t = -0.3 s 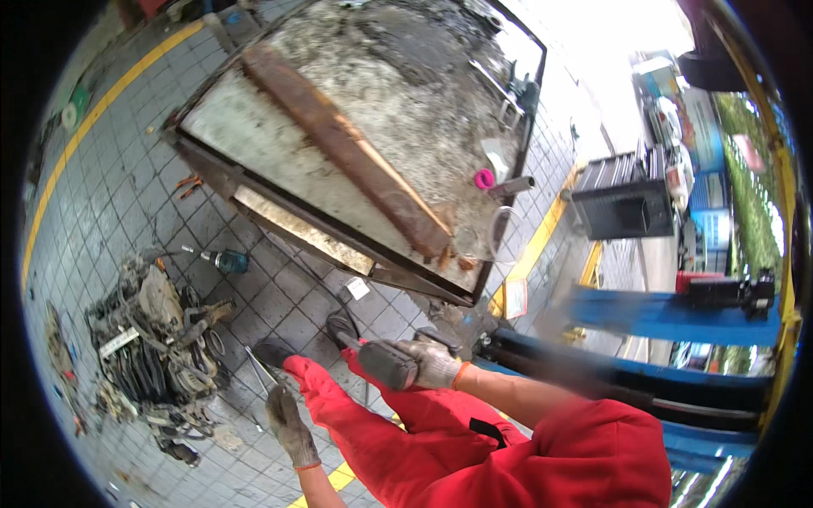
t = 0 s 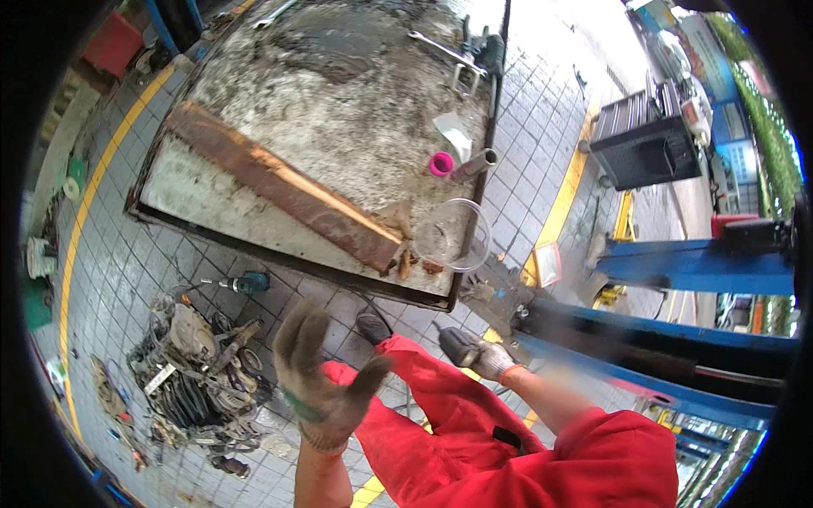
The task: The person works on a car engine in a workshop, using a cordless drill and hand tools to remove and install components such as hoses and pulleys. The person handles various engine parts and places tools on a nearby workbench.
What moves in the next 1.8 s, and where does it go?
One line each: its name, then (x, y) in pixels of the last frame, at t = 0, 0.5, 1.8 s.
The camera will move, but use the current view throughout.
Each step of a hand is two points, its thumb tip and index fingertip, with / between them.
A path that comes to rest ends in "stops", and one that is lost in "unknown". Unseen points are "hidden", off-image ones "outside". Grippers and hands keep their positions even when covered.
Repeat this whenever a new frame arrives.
black cordless power tool: (457, 345) (480, 378) (498, 401)
left hand: (394, 362)/(320, 307) (500, 300)/(469, 212) (529, 133)/(496, 135)
right hand: (467, 357)/(460, 337) (468, 377)/(470, 366) (501, 399)/(494, 377)

